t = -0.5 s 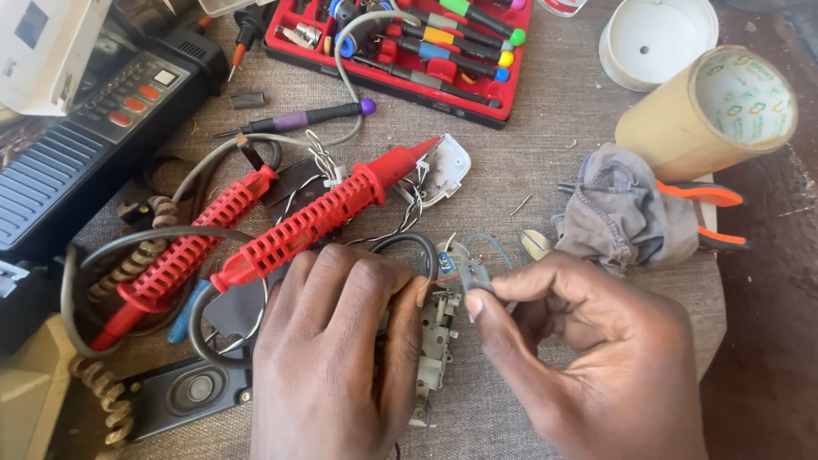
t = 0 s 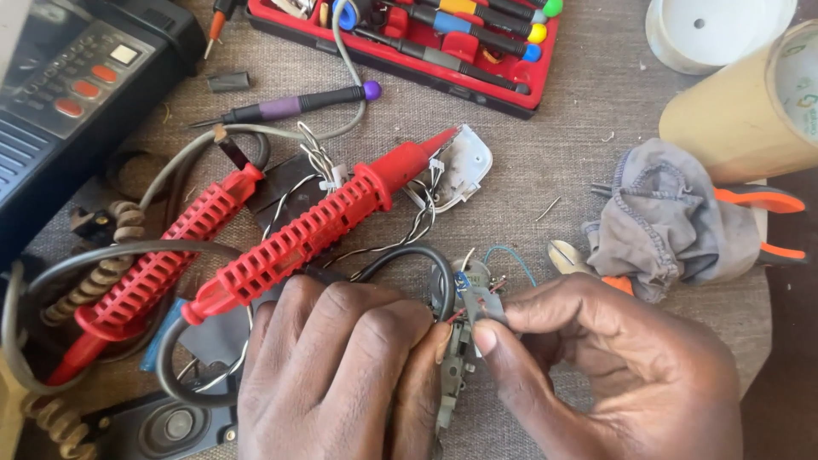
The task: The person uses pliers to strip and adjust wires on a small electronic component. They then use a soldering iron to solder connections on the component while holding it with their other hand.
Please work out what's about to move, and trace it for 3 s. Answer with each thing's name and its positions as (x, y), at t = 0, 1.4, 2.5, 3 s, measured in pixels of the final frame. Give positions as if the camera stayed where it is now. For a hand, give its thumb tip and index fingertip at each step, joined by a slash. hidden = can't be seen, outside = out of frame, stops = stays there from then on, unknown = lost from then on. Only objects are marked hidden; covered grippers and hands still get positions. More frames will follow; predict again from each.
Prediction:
grey electronic component with wires: (454, 358) (452, 358) (446, 376) (439, 407)
small grey metal blade: (484, 308) (484, 316) (471, 324) (473, 294)
left hand: (447, 312)/(426, 323) (433, 307)/(425, 329) (417, 305)/(420, 327) (427, 338)/(416, 355)
right hand: (487, 336)/(501, 335) (479, 334)/(492, 342) (470, 349)/(491, 362) (476, 322)/(488, 333)

